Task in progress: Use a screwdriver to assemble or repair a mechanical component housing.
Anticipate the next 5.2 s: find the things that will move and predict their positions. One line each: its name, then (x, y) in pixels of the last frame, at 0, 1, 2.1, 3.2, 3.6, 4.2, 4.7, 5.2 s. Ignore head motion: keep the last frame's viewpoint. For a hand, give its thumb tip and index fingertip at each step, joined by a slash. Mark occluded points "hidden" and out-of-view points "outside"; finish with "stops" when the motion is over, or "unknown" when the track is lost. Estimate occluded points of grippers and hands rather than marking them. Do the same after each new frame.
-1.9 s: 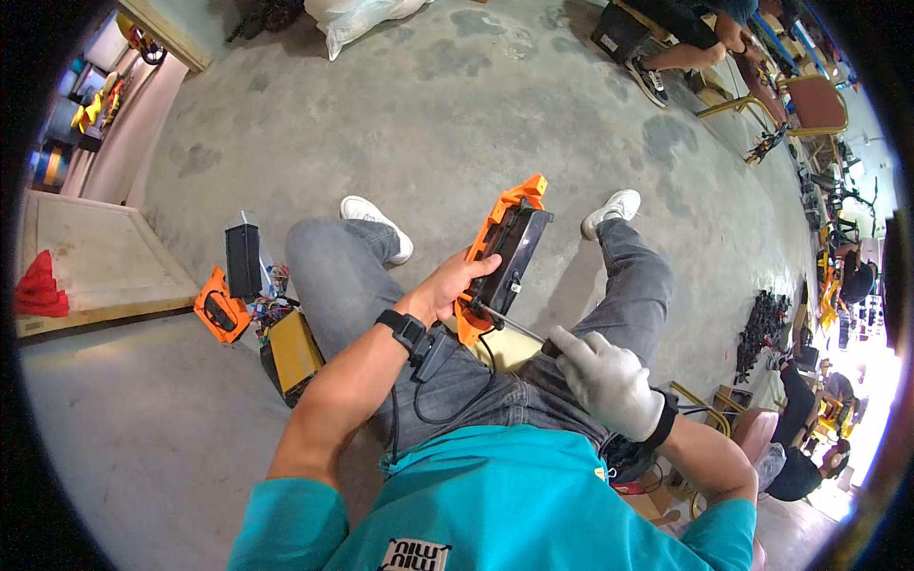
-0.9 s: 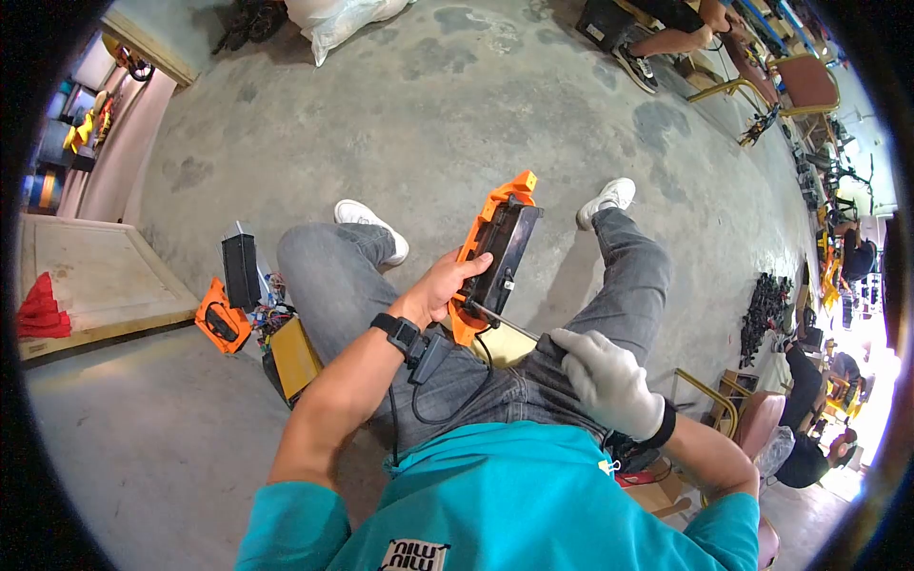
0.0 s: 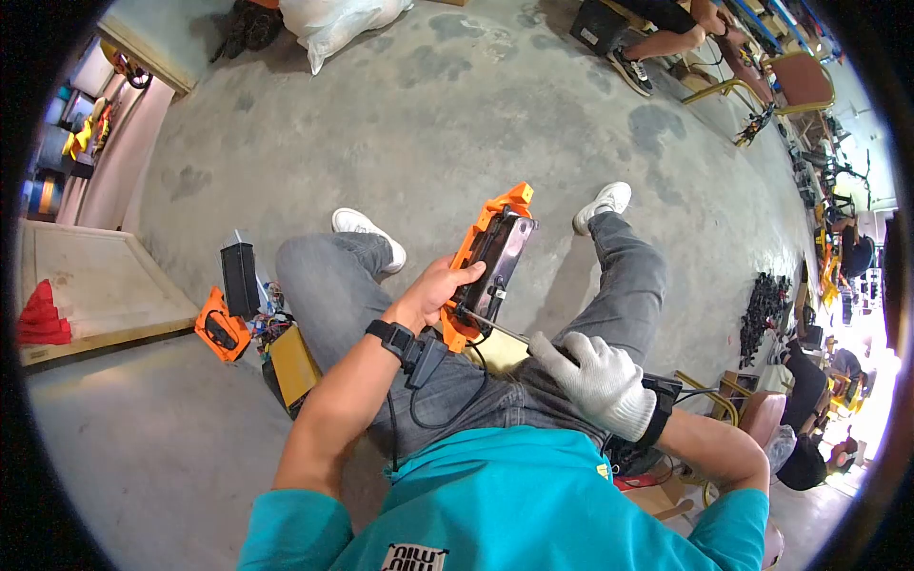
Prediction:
orange and black component housing: (490, 266) (491, 261) (485, 246) (483, 245) (481, 242) (482, 243) (485, 246) (479, 240)
screwdriver with black and red handle: (530, 345) (532, 343) (526, 338) (519, 328) (520, 335) (532, 328) (517, 337) (520, 338)
left hand: (480, 265)/(488, 269) (483, 264)/(488, 265) (472, 249)/(480, 244) (468, 239)/(476, 243) (466, 237)/(477, 242) (467, 235)/(471, 219) (470, 241)/(470, 215) (463, 237)/(463, 210)
right hand: (561, 375)/(537, 341) (565, 381)/(540, 345) (550, 367)/(536, 329) (549, 357)/(527, 323) (545, 360)/(526, 327) (555, 359)/(550, 318) (556, 369)/(526, 335) (537, 354)/(525, 317)

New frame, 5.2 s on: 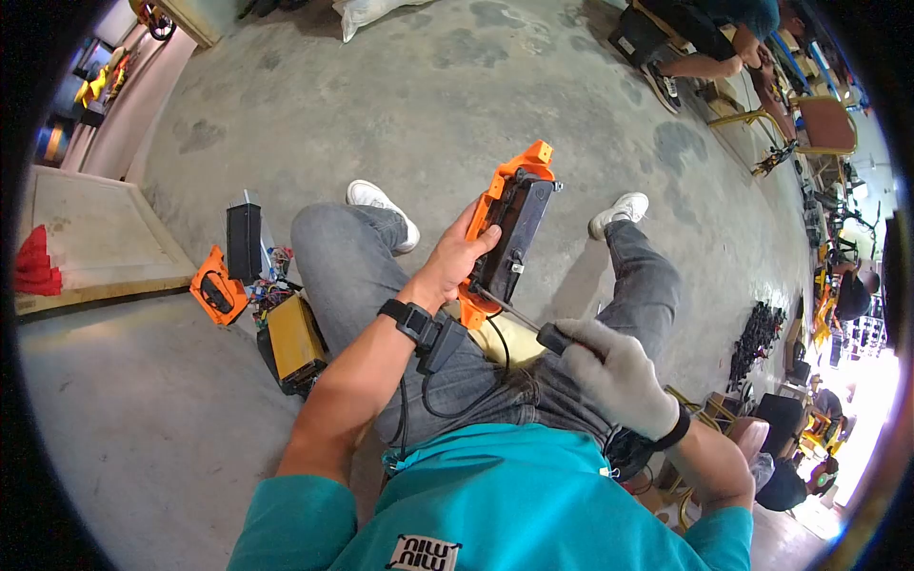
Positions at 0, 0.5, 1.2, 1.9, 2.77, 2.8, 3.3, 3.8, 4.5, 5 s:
orange and black component housing: (510, 231) (513, 236) (507, 233) (513, 235) (513, 235) (512, 235) (511, 230) (510, 228) (529, 251) (520, 247)
screwdriver with black and red handle: (548, 335) (555, 330) (549, 335) (548, 328) (554, 328) (552, 328) (548, 333) (634, 292) (578, 239) (570, 237)
left hand: (496, 226)/(497, 199) (502, 233)/(496, 198) (496, 228)/(493, 199) (501, 230)/(499, 202) (503, 231)/(498, 200) (502, 231)/(499, 201) (499, 228)/(497, 195) (498, 221)/(500, 202) (523, 250)/(513, 211) (525, 250)/(519, 210)
right hand: (565, 353)/(555, 315) (572, 365)/(573, 320) (569, 353)/(554, 344) (573, 364)/(557, 328) (570, 361)/(566, 321) (571, 359)/(565, 320) (569, 344)/(550, 315) (621, 311)/(602, 293) (546, 242)/(542, 224) (541, 249)/(537, 239)

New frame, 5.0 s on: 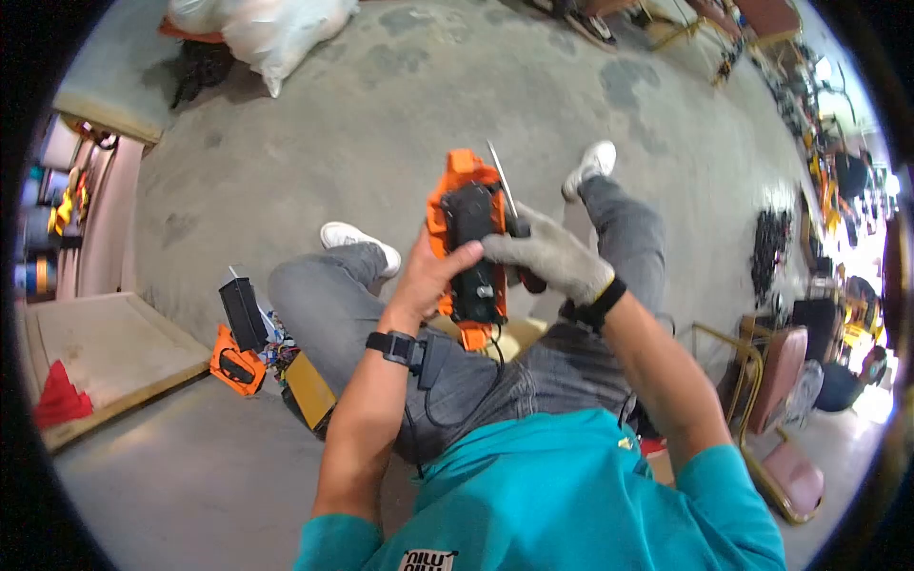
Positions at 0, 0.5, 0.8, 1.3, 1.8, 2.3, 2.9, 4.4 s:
orange and black component housing: (470, 246) (379, 183) (377, 175) (369, 207) (373, 195) (399, 170) (470, 217) (484, 240)
screwdriver with black and red handle: (514, 220) (529, 177) (497, 234) (461, 296) (478, 267) (528, 216) (553, 187) (528, 197)
left hand: (477, 246)/(464, 207) (373, 173)/(374, 163) (377, 170)/(361, 166) (383, 197)/(353, 217) (388, 181)/(352, 209) (410, 172)/(387, 168) (483, 235)/(435, 183) (507, 258)/(478, 191)
right hand: (483, 244)/(485, 232) (513, 167)/(513, 174) (460, 265)/(468, 281) (427, 300)/(429, 305) (457, 264)/(457, 266) (510, 205)/(510, 214) (512, 196)/(508, 187) (513, 217)/(510, 192)

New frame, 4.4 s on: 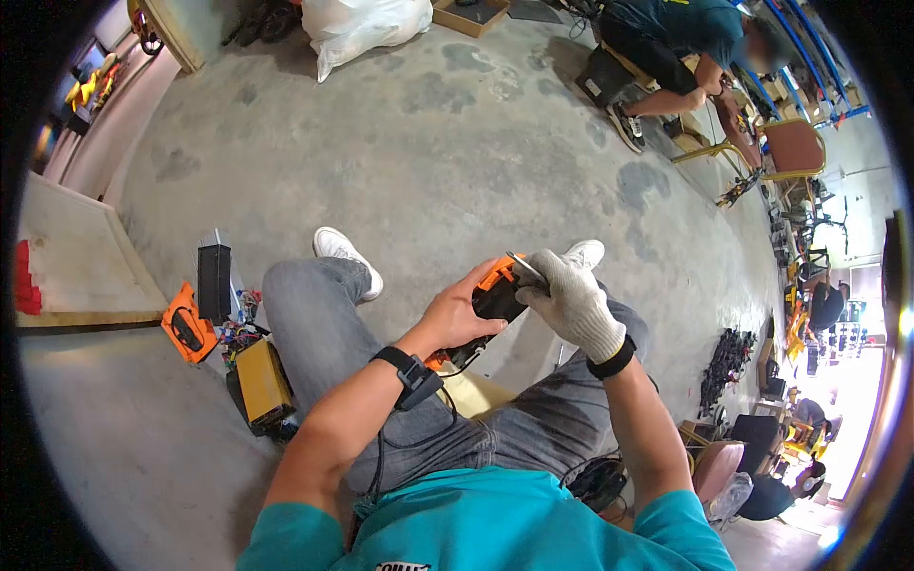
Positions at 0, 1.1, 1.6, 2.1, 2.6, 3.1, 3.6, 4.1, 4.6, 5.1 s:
orange and black component housing: (486, 303) (487, 304) (519, 324) (501, 302) (496, 309) (493, 296) (460, 280) (450, 280) stops
screwdriver with black and red handle: (540, 278) (533, 274) (563, 295) (535, 269) (546, 285) (563, 273) (554, 347) (539, 339) (517, 324) (515, 324)
left hand: (499, 324)/(491, 255) (498, 330)/(493, 264) (503, 349)/(508, 284) (513, 343)/(517, 284) (507, 334)/(502, 281) (504, 321)/(493, 269) (473, 289)/(450, 233) (462, 283)/(438, 234) (465, 286)/(445, 234) (466, 288)/(445, 236)
right hand: (521, 292)/(526, 269) (518, 298)/(527, 262) (521, 319)/(529, 280) (518, 326)/(523, 269) (512, 316)/(519, 276) (519, 294)/(536, 263) (577, 301)/(564, 305) (536, 371)/(542, 341) (522, 356)/(531, 323) (519, 355)/(529, 322)

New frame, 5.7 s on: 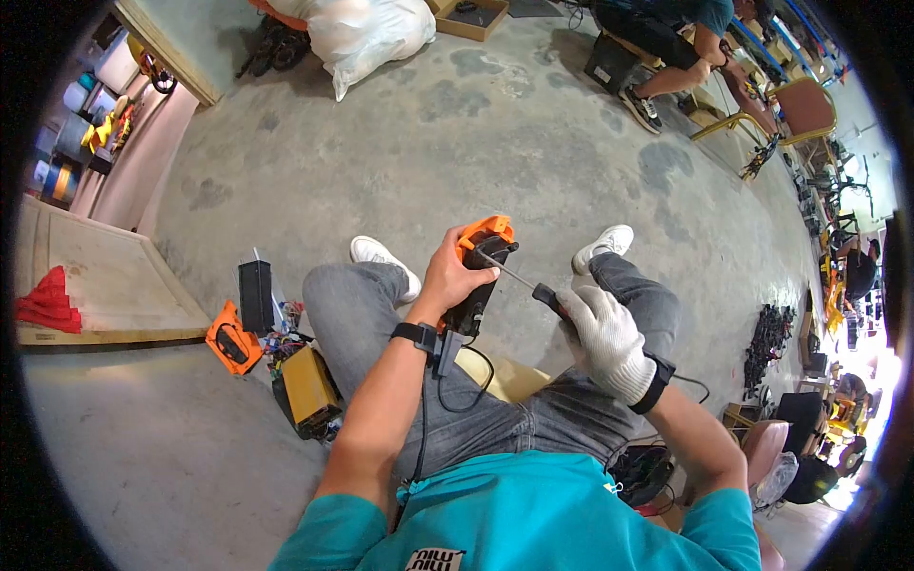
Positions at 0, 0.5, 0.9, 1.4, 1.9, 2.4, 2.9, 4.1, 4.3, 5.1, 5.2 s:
left hand: (492, 270)/(468, 228) (495, 272)/(474, 230) (493, 272)/(471, 229) (494, 272)/(474, 227) (491, 272)/(467, 224) (497, 274)/(469, 221) (493, 271)/(469, 225) (493, 273)/(473, 224) (489, 274)/(469, 224) (474, 248)/(458, 220) (473, 247)/(457, 220)
right hand: (569, 320)/(559, 290) (562, 335)/(540, 290) (554, 327)/(551, 314) (554, 324)/(536, 289) (555, 311)/(535, 304) (570, 319)/(552, 282) (552, 308)/(539, 290) (555, 322)/(539, 289) (559, 302)/(540, 296) (570, 313)/(545, 312) (568, 313)/(542, 309)

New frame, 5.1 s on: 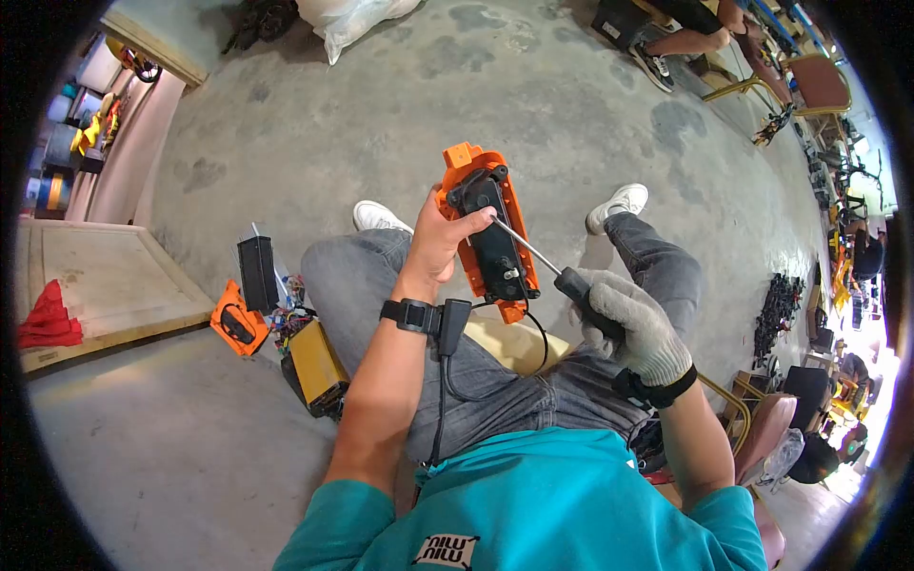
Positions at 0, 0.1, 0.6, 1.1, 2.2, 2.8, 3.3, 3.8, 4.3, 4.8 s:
orange and black component housing: (488, 233) (488, 232) (489, 232) (482, 227) (460, 197) (547, 228) (547, 217) (477, 193) (471, 205) (465, 217)
screwdriver with black and red handle: (567, 281) (565, 280) (564, 282) (569, 286) (585, 254) (582, 263) (578, 230) (601, 198) (566, 329) (564, 314)
left hand: (488, 214)/(468, 182) (488, 213)/(468, 182) (487, 212)/(471, 182) (475, 202)/(464, 181) (424, 181)/(414, 168) (556, 269)/(521, 196) (540, 238)/(531, 229) (480, 206)/(486, 204) (473, 218)/(469, 222) (469, 218)/(461, 239)
right hand: (597, 287)/(568, 283) (595, 287)/(565, 280) (589, 290)/(562, 280) (600, 282)/(563, 297) (581, 263)/(569, 270) (584, 231)/(554, 231) (548, 241)/(563, 240) (586, 189)/(585, 198) (558, 313)/(555, 321) (547, 331)/(548, 339)

